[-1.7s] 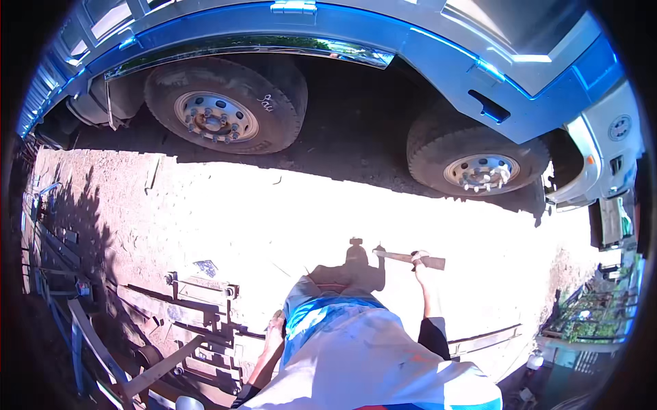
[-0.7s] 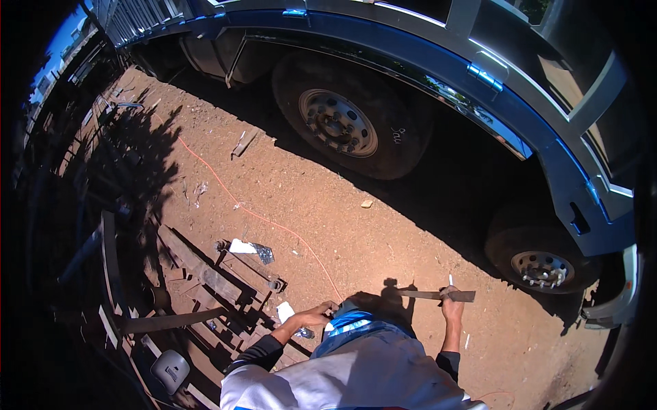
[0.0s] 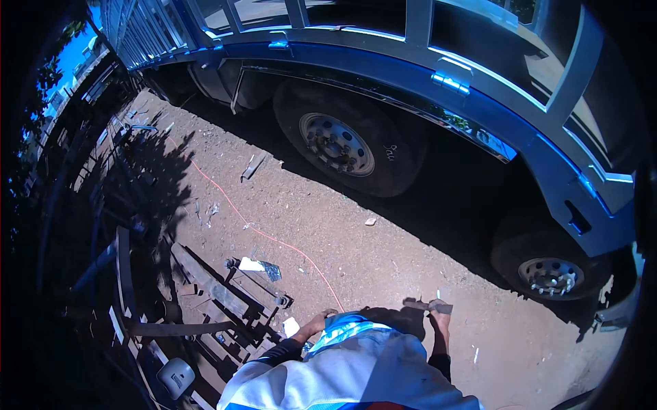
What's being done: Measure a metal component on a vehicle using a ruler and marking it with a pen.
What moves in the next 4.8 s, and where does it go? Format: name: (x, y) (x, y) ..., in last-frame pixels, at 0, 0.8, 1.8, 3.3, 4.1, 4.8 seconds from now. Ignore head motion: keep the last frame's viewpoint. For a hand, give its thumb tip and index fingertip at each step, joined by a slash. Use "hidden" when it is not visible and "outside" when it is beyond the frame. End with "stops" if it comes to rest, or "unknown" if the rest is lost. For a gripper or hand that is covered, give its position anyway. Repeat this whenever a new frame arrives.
long steel ruler: (427, 305) (452, 307) (481, 281) (467, 246) (461, 255) (437, 280)
blue and white marker pen: (438, 297) (461, 302) (488, 285) (473, 254) (471, 261) (444, 288)
left hand: (338, 320)/(338, 313) (363, 282)/(363, 272) (455, 266)/(451, 264) (456, 259)/(452, 261) (455, 264)/(455, 266) (433, 260)/(429, 263)
right hand: (433, 306)/(430, 306) (457, 306)/(454, 305) (479, 289)/(483, 280) (473, 248)/(469, 246) (466, 255)/(462, 262) (436, 283)/(442, 281)

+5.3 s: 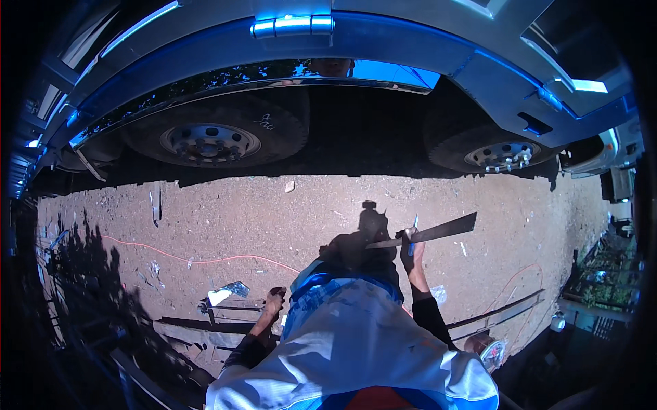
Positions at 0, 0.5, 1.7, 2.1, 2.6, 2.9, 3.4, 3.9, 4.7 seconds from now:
long steel ruler: (421, 235) (426, 227) (423, 236) (426, 234) (388, 234) (388, 231) (389, 235) (389, 237) hidden
left hand: (288, 269)/(286, 266) (357, 226)/(351, 227) (281, 301)/(277, 302) (275, 234)/(276, 233) (302, 254)/(304, 251) (298, 253)/(297, 251) (303, 258)/(303, 256) (303, 255)/(303, 253) (338, 269)/(340, 254)
right hand: (406, 230)/(403, 236) (403, 223)/(400, 230) (400, 229)/(403, 240) (401, 229)/(400, 236) (392, 230)/(393, 232) (389, 233)/(393, 233) (394, 235)/(395, 234) (394, 234)/(399, 234) (404, 249)/(407, 247)

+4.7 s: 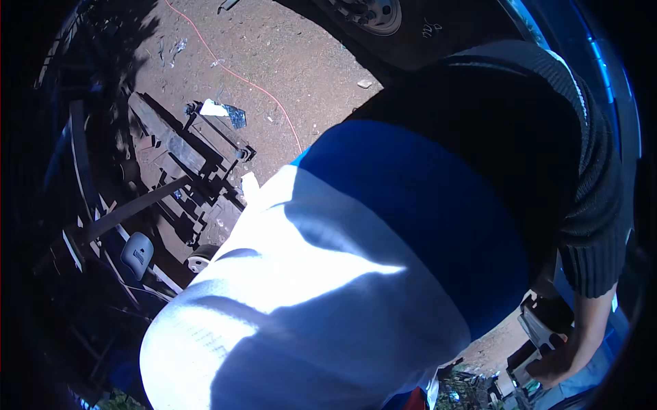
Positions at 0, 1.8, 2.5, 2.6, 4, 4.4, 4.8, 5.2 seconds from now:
long steel ruler: hidden (434, 200) (440, 213) (442, 218) (461, 214) (454, 210) (455, 201) (454, 180)
blue and white marker pen: hidden (442, 211) (447, 220) (451, 227) (465, 220) (462, 221) (462, 210) (456, 182)
left hand: (418, 190)/(424, 179) (316, 141)/(316, 142) (328, 179)/(327, 174) (325, 184)/(324, 179) (341, 159)/(339, 157) (356, 157)/(355, 154) (348, 134)/(345, 132) (363, 104)/(368, 103)
right hand: (428, 221)/(429, 221) (437, 203)/(438, 202) (447, 220)/(441, 220) (452, 230)/(445, 229) (470, 211)/(465, 212) (467, 217)/(462, 215) (467, 205)/(460, 205) (461, 174)/(452, 174)

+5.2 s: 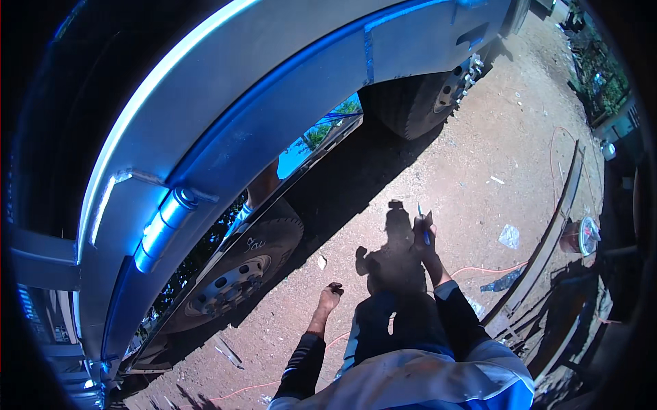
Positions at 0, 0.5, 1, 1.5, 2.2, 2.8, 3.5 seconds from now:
long steel ruler: (421, 228) (408, 289) (394, 277) (441, 144) (440, 116) (444, 117) (443, 111)
blue and white marker pen: (424, 224) (408, 273) (472, 259) (524, 128) (489, 104) (506, 111) (497, 103)
left hand: (343, 290)/(342, 284) (392, 297)/(386, 295) (264, 287)/(279, 280) (324, 165)/(336, 161) (319, 138)/(337, 146) (314, 136)/(326, 139) (316, 134)/(329, 140)
right hand: (415, 219)/(415, 229) (393, 282)/(402, 276) (458, 273)/(467, 265) (511, 147)/(515, 136) (480, 118)/(478, 106) (494, 124)/(494, 112) (487, 118)/(486, 106)

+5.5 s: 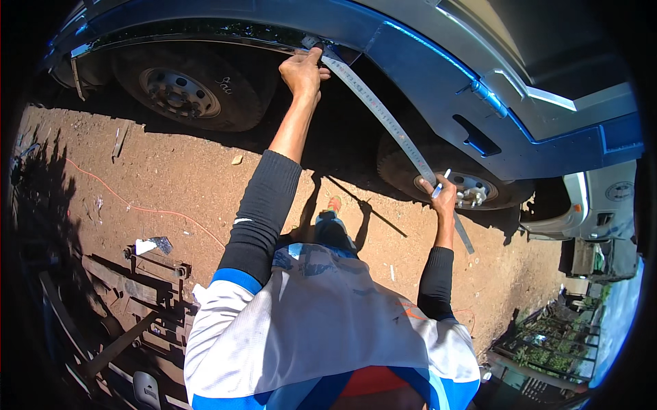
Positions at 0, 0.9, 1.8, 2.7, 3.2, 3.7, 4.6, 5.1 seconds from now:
long steel ruler: (397, 131) (395, 131) (395, 131) (395, 130) (395, 130) (394, 130) (387, 159) (386, 98)
blue and white marker pen: (441, 183) (439, 185) (439, 185) (440, 184) (439, 185) (440, 184) (430, 217) (373, 190)
left hand: (318, 48)/(319, 60) (318, 48)/(319, 60) (319, 48)/(319, 59) (318, 49)/(319, 59) (318, 48)/(320, 59) (318, 48)/(319, 60) (343, 107)/(349, 102) (375, 154)/(369, 164)
right hand: (422, 181)/(431, 180) (420, 182)/(430, 181) (420, 183)/(430, 182) (421, 182)/(431, 180) (421, 182)/(431, 180) (420, 182)/(431, 181) (410, 215)/(418, 214) (359, 190)/(363, 181)

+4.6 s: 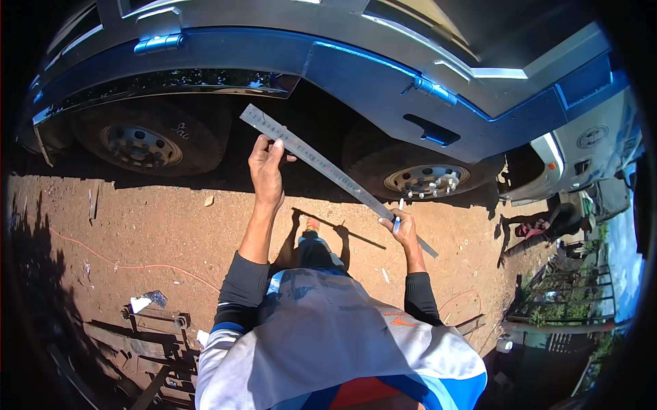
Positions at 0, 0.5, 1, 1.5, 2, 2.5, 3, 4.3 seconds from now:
long steel ruler: (339, 176) (319, 121) (337, 191) (262, 187) (174, 137) (173, 102) (167, 90) (180, 80)
blue and white marker pen: (398, 216) (335, 209) (381, 225) (330, 201) (304, 149) (295, 113) (297, 109) (306, 110)
left hand: (281, 143)/(286, 135) (323, 179)/(322, 188) (292, 207)/(285, 213) (211, 190)/(207, 192) (104, 161)/(96, 154) (87, 133)/(86, 119) (84, 116)/(79, 105) (83, 111)/(79, 109)
right hand: (379, 221)/(386, 218) (321, 213)/(323, 203) (384, 216)/(372, 206) (331, 182)/(326, 190) (295, 131)/(299, 137) (281, 96)/(283, 95) (284, 91)/(287, 92) (291, 95)/(303, 96)

